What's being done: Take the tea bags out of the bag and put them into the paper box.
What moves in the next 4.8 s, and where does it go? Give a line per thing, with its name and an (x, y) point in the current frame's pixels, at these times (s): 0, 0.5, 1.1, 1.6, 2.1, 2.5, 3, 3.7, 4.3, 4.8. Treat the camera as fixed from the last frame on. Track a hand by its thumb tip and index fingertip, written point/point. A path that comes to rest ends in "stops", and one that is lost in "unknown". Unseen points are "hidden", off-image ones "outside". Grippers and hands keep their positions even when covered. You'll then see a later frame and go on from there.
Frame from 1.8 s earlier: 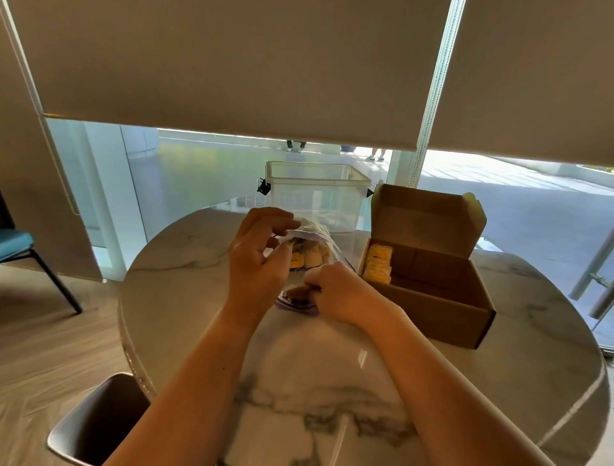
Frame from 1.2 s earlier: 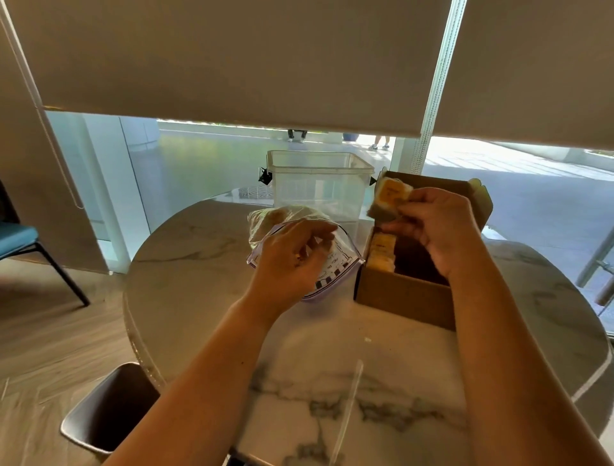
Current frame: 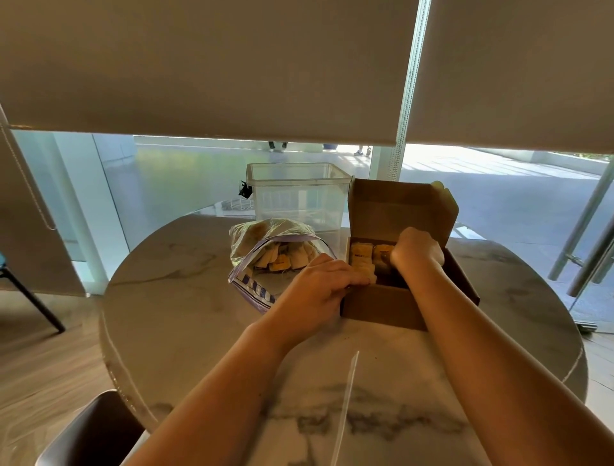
clear zip bag with purple seal: (275, 258) (275, 258) (301, 263) (287, 263) (287, 265) (289, 272) (295, 261) (279, 256) (300, 266) (289, 265)
yellow-tagged tea bag: hidden hidden hidden hidden hidden (294, 248) (344, 230) (385, 261) stops
left hand: (348, 283)/(372, 276) (346, 283)/(370, 277) (303, 256)/(310, 260) (247, 251)/(274, 224) (247, 246)/(272, 225) (276, 244)/(289, 241) (326, 251)/(322, 229) (345, 288)/(360, 275) (287, 246)/(299, 250) (253, 249)/(272, 227)
right hand: (404, 253)/(403, 253) (390, 263)/(395, 262) (376, 234)/(386, 242) (285, 271)/(285, 255) (291, 257)/(288, 242) (293, 256)/(288, 262) (351, 236)/(348, 228) (394, 253)/(396, 251) (386, 230)/(389, 232) (295, 275)/(296, 262)

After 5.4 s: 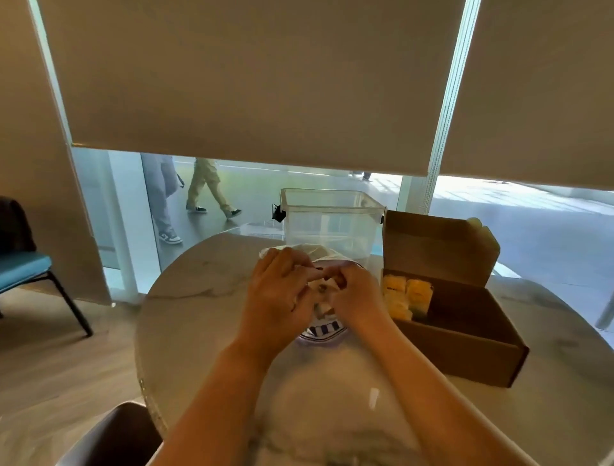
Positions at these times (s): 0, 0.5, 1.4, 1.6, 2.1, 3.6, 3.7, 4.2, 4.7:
clear zip bag with purple seal: (317, 291) (315, 272) (335, 287) (335, 287) (335, 287) (335, 287) (335, 287) (335, 287) (340, 287)
yellow-tagged tea bag: (324, 288) (337, 293) (342, 275) (388, 255) (422, 305) hidden hidden (417, 297) (417, 297)
yellow-tagged tea bag: hidden hidden (319, 277) (320, 281) (334, 289) (377, 286) (405, 266) (421, 308) (420, 307)
left hand: (310, 277)/(320, 273) (347, 297)/(361, 270) (329, 269)/(330, 260) (326, 266)/(331, 264) (333, 273)/(337, 264) (356, 287)/(356, 271) (352, 285)/(355, 271) (368, 301)/(381, 293) (322, 282)/(335, 284)
right hand: (327, 283)/(321, 269) (346, 276)/(333, 268) (342, 271)/(345, 270) (389, 261)/(390, 252) (429, 299)/(435, 296) (384, 290)/(380, 281) (407, 273)/(409, 264) (421, 298)/(423, 296) (430, 296)/(434, 295)

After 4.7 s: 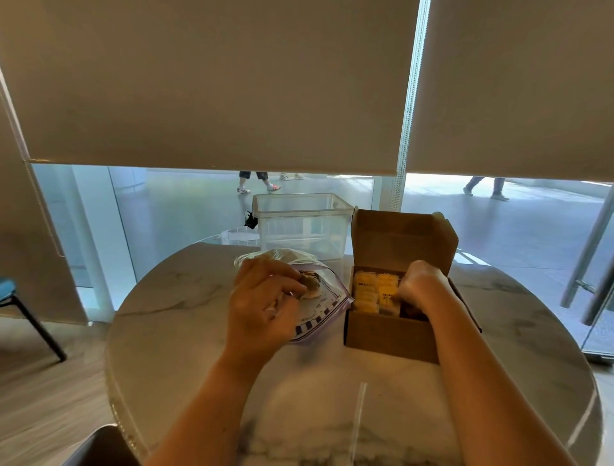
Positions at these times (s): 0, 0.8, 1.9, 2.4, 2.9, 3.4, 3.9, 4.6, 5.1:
clear zip bag with purple seal: (299, 290) (289, 294) (294, 306) (294, 296) (288, 291) stops
yellow-tagged tea bag: hidden hidden (313, 283) (389, 247) (408, 305) (394, 306) hidden hidden hidden
yellow-tagged tea bag: hidden hidden (299, 292) (325, 296) (357, 329) (359, 324) (349, 298) (395, 304) (396, 307)
left hand: (289, 286)/(302, 286) (268, 283)/(287, 265) (299, 279)/(302, 280) (324, 283)/(324, 286) (367, 322)/(365, 323) (367, 316)/(364, 321) (350, 293)/(349, 299) (354, 314)/(366, 301) (354, 316)/(365, 303)
right hand: (398, 290)/(403, 289) (279, 290)/(280, 295) (307, 289)/(302, 280) (386, 241)/(381, 236) (403, 304)/(403, 298) (387, 300)/(400, 294) (362, 273)/(360, 269) (406, 308)/(407, 308) (394, 308)/(399, 302)

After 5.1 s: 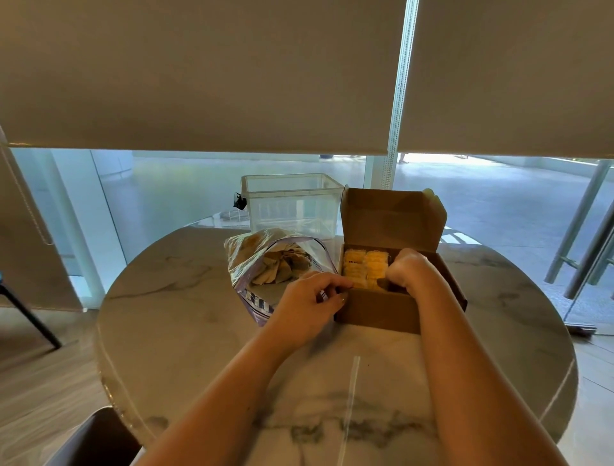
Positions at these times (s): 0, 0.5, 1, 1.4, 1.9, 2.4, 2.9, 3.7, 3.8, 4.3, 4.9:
clear zip bag with purple seal: (278, 267) (289, 272) (282, 273) (278, 272) (281, 277) (283, 281) (282, 276) (289, 277) (289, 277) (283, 279) (282, 282)
yellow-tagged tea bag: hidden hidden hidden hidden (278, 281) (286, 263) (327, 251) (387, 283) (387, 284) (385, 283) (382, 281)
left hand: (344, 291)/(354, 278) (279, 262)/(287, 259) (249, 251)/(267, 230) (242, 247)/(260, 227) (249, 251)/(273, 244) (279, 260)/(285, 240) (314, 276)/(306, 260) (300, 268)/(304, 256) (300, 269)/(304, 256) (274, 258)/(296, 244) (277, 257)/(294, 244)
right hand: (383, 283)/(389, 278) (365, 250)/(365, 242) (270, 273)/(263, 249) (271, 256)/(262, 255) (277, 281)/(267, 272) (293, 250)/(284, 249) (330, 247)/(329, 240) (391, 270)/(390, 272) (390, 269)/(390, 270) (313, 294)/(303, 276) (294, 262)/(289, 263)

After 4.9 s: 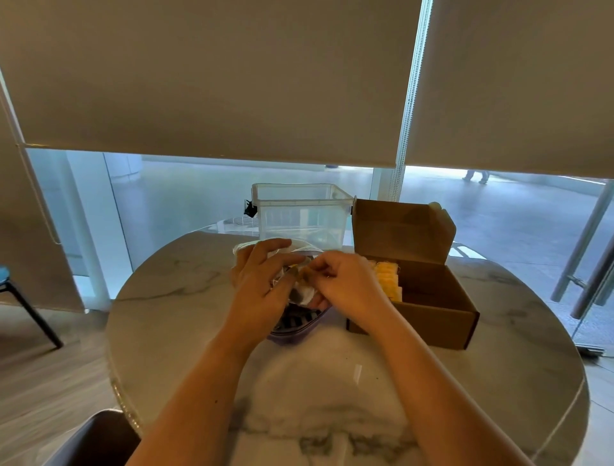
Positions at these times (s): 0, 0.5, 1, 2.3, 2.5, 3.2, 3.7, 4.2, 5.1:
clear zip bag with purple seal: (292, 290) (280, 272) (280, 272) (280, 272) (280, 272) (280, 272) (280, 272) (280, 272) (295, 290)
yellow-tagged tea bag: (302, 285) (406, 255) (405, 287) (405, 282) (408, 282) (408, 291) (406, 286) (378, 299) (375, 298)
left hand: (289, 265)/(306, 254) (374, 299)/(380, 281) (369, 307)/(366, 302) (373, 283)/(381, 276) (369, 293)/(383, 285) (370, 291)/(382, 294) (380, 292)/(382, 283) (370, 280)/(379, 269) (307, 255)/(315, 255)
right hand: (305, 271)/(301, 272) (407, 254)/(407, 247) (399, 281)/(398, 278) (404, 271)/(402, 273) (406, 271)/(407, 273) (413, 282)/(407, 280) (410, 282)/(403, 279) (390, 291)/(383, 292) (392, 291)/(381, 293)

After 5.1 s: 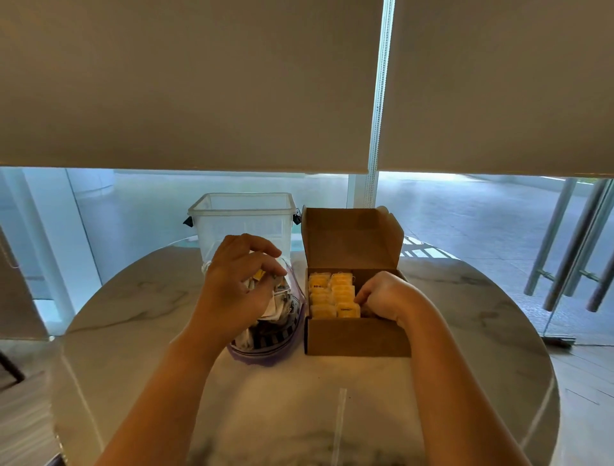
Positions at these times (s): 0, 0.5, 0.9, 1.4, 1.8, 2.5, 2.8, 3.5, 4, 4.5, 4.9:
clear zip bag with purple seal: (264, 307) (258, 303) (259, 304) (260, 302) (259, 310) (245, 293) (245, 293) (257, 308) (260, 303) (248, 289) (248, 289)
yellow-tagged tea bag: hidden hidden (265, 301) (269, 299) (268, 287) (365, 291) (351, 310) (351, 311) (352, 312) (352, 312) hidden
yellow-tagged tea bag: hidden hidden (245, 329) (245, 329) (245, 329) (245, 329) (245, 329) (245, 329) (255, 320) (376, 280) (380, 298)
left hand: (273, 272)/(280, 272) (233, 277)/(255, 271) (235, 276)/(257, 273) (238, 279)/(261, 276) (244, 270)/(264, 270) (324, 316)/(319, 308) (328, 319)/(318, 322) (232, 287)/(254, 281) (229, 287)/(256, 275) (341, 292)/(347, 289) (354, 299)/(357, 303)
right hand: (365, 302)/(355, 304) (264, 317)/(245, 302) (269, 319)/(257, 299) (270, 314)/(261, 305) (273, 275)/(263, 272) (362, 288)/(364, 284) (354, 307)/(353, 308) (274, 308)/(270, 303) (260, 313)/(257, 312) (386, 274)/(384, 271) (388, 286)/(382, 285)

